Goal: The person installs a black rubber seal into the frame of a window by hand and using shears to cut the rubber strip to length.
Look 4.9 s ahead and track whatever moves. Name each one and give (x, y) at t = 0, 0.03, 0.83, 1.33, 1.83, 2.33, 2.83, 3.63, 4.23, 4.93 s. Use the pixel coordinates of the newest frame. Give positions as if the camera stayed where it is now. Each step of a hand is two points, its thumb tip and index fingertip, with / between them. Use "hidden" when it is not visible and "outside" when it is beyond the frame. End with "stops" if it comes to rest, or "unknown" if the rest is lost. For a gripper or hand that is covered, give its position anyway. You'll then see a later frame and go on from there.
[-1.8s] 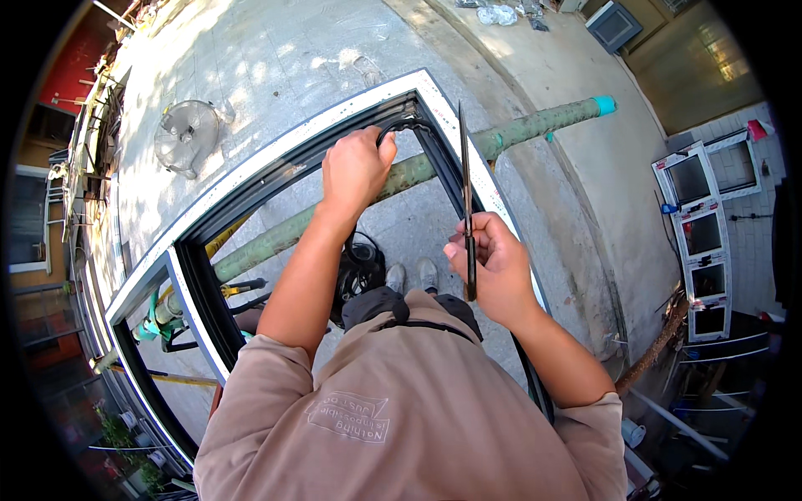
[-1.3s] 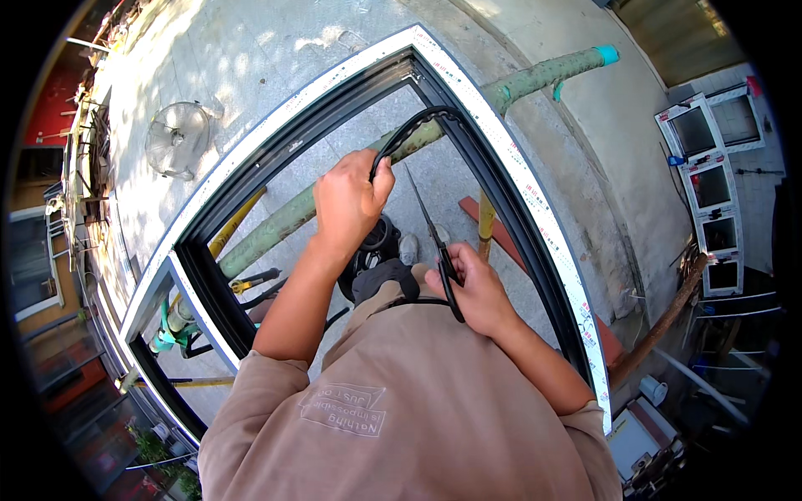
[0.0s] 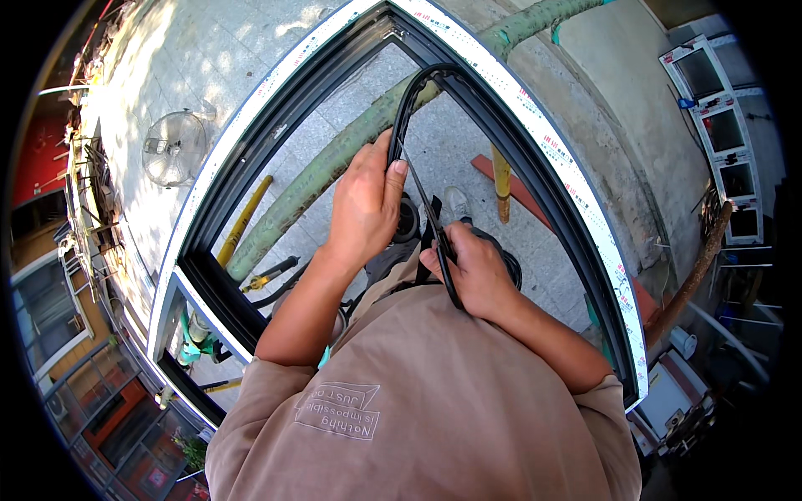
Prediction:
large black shears: (434, 228) (434, 228) (446, 232) (466, 216) (476, 188) (464, 179) (469, 187) (469, 142) (437, 103) (472, 143)
black rubber seal strip: (401, 119) (401, 119) (390, 125) (382, 129) (380, 135) (378, 136) (384, 140) (382, 124) (395, 137) (382, 109)
left hand: (402, 162)/(392, 131) (401, 162)/(392, 130) (380, 158)/(377, 126) (352, 157)/(375, 129) (361, 155)/(381, 129) (359, 151)/(378, 126) (360, 156)/(383, 135) (362, 141)/(386, 127) (385, 160)/(393, 132) (365, 129)/(386, 119)
right hand: (418, 256)/(448, 252) (418, 256)/(448, 251) (435, 264)/(460, 260) (456, 245)/(485, 247) (477, 221)/(502, 222) (471, 205)/(508, 220) (472, 215)/(512, 229) (462, 209)/(487, 202) (398, 153)/(413, 141) (436, 196)/(461, 185)

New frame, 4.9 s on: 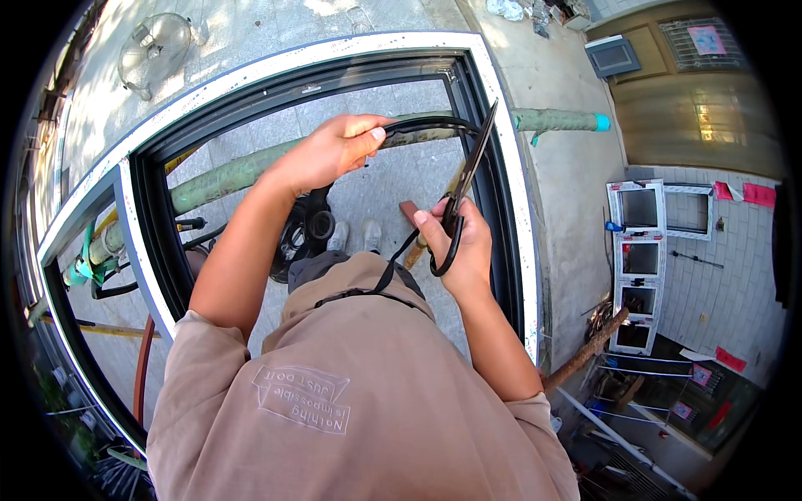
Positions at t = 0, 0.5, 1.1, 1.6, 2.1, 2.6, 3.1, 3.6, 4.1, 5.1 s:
large black shears: (461, 188) (443, 101) (138, 178) (126, 177) stops
black rubber seal strip: (407, 125) (420, 120) (252, 248) (448, 117) (443, 83) (453, 81) (456, 79) (456, 82) (462, 77) (467, 89)
left hand: (389, 133)/(400, 134) (399, 129)/(409, 117) (421, 145)/(420, 114) (397, 130)/(406, 116) (432, 85)/(427, 94) (441, 74)/(437, 85) (444, 74)/(442, 73) (446, 76)/(443, 77) (454, 74)/(450, 85) (458, 66)/(453, 79)
right hand: (414, 216)/(434, 216) (457, 141)/(469, 104) (154, 143)/(143, 140) (238, 96)/(220, 68) (466, 148)/(515, 99) (477, 134)/(516, 109) (479, 139)/(517, 113) (475, 122)/(508, 112) (467, 95)/(505, 90) (476, 133)/(519, 105)

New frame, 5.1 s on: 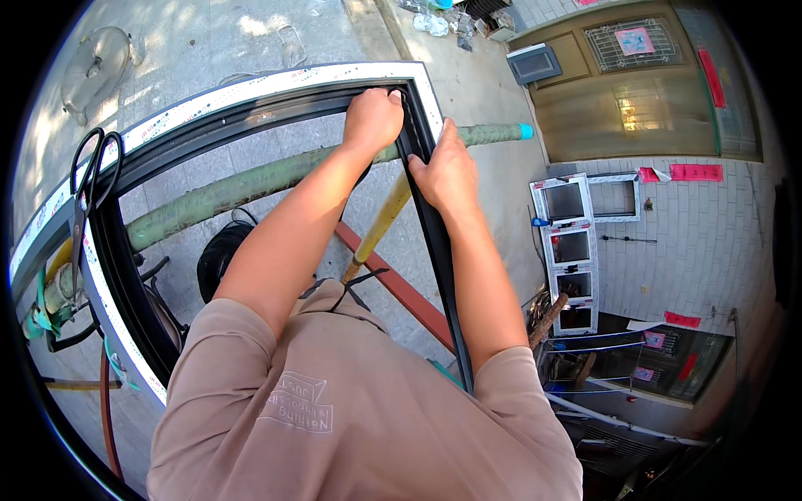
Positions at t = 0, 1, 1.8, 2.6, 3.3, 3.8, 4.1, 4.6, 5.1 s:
black rubber seal strip: (405, 113) (400, 112) (377, 108) (389, 99) stops
left hand: (397, 91)/(391, 103) (394, 91)/(386, 101) (378, 125)/(370, 106) (384, 105)/(382, 94) (384, 105)/(382, 94) (386, 106)/(381, 95) stops
right hand: (414, 154)/(452, 125) (409, 156)/(458, 124) (395, 107)/(431, 77) (396, 112)/(431, 80) (394, 100)/(423, 90) (399, 103)/(427, 92) (396, 108)/(428, 89) (400, 108)/(427, 92) (393, 105)/(424, 91)

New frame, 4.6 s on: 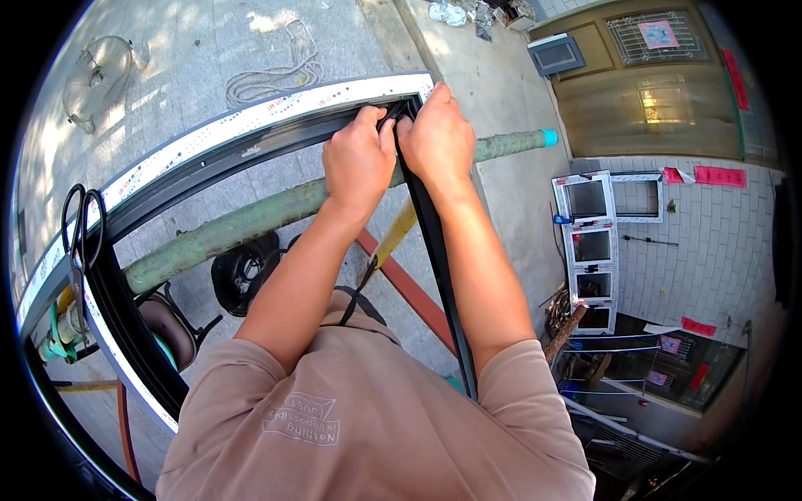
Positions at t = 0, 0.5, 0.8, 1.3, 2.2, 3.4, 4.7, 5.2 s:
black rubber seal strip: (392, 113) (391, 109) (391, 109) (383, 108) (372, 113) (366, 110) (362, 108) (346, 121)
left hand: (390, 124)/(381, 116) (387, 119)/(378, 110) (386, 119)/(378, 110) (384, 116)/(376, 109) (370, 131)/(359, 118) (365, 116)/(356, 115) (367, 115)/(357, 113) (336, 141)/(326, 133)
right hand: (407, 121)/(438, 100) (400, 117)/(434, 101) (398, 122)/(443, 81) (396, 105)/(399, 59) (397, 110)/(385, 67) (393, 103)/(390, 62) (383, 93)/(388, 80) (377, 104)/(386, 80)

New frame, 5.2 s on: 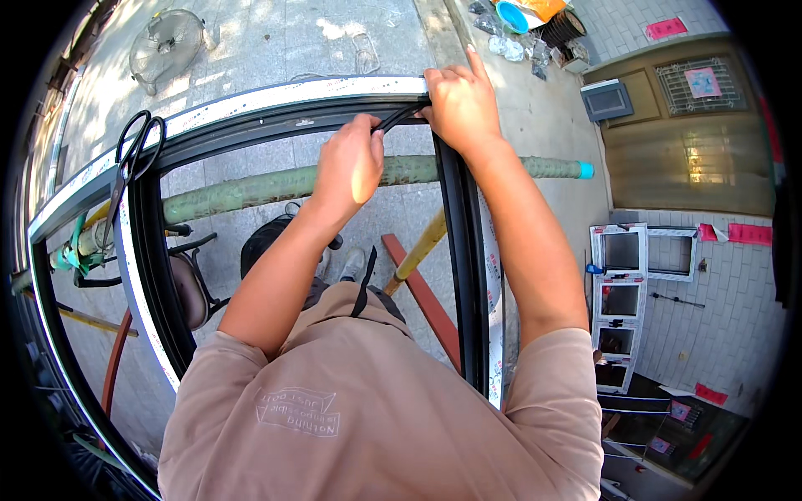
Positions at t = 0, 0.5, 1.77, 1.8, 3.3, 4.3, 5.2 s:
black rubber seal strip: (393, 118) (388, 110) (391, 110) (390, 111) (356, 129) (303, 149) (290, 135)
left hand: (381, 132)/(374, 124) (374, 115)/(369, 119) (378, 116)/(371, 116) (378, 116)/(372, 116) (351, 125)/(341, 117) (283, 153)/(294, 182) (282, 130)/(277, 155)
right hand: (424, 109)/(434, 88) (414, 113)/(434, 90) (421, 95)/(403, 72) (421, 95)/(403, 72) (333, 158)/(332, 183) (348, 140)/(350, 151) (376, 113)/(383, 72)

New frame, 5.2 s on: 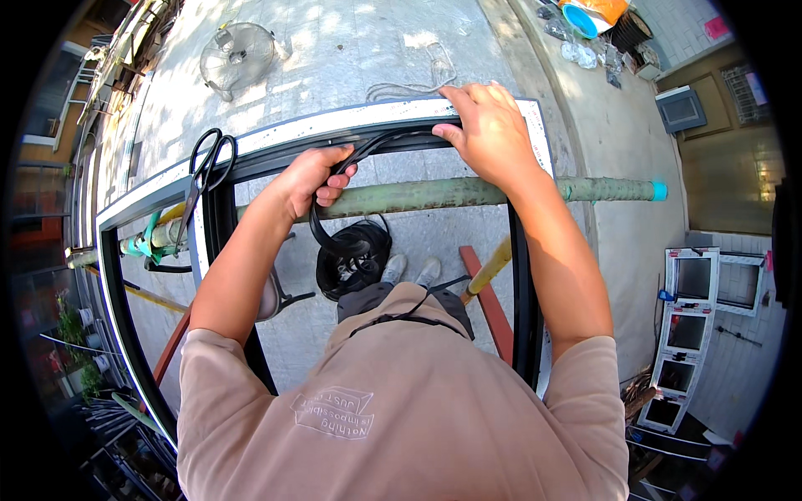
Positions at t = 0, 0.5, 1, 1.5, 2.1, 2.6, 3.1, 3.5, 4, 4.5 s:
black rubber seal strip: (360, 154) (370, 157) (366, 153) (366, 146) (363, 143) (360, 143) (358, 147) (363, 143) (343, 161) (339, 193)
left hand: (353, 147)/(348, 172) (358, 153)/(352, 180) (358, 147)/(354, 173) (358, 142)/(355, 167) (357, 137)/(355, 161) (355, 139)/(353, 161) (358, 137)/(359, 160) (358, 137)/(358, 161) (343, 189)/(332, 182) (338, 256)/(326, 250)
right hand: (443, 133)/(447, 92) (446, 134)/(445, 95) (464, 121)/(448, 92) (420, 140)/(425, 97) (405, 140)/(412, 97) (383, 138)/(381, 99) (387, 144)/(385, 93) (384, 138)/(382, 96) (380, 139)/(378, 96) (387, 137)/(384, 96)

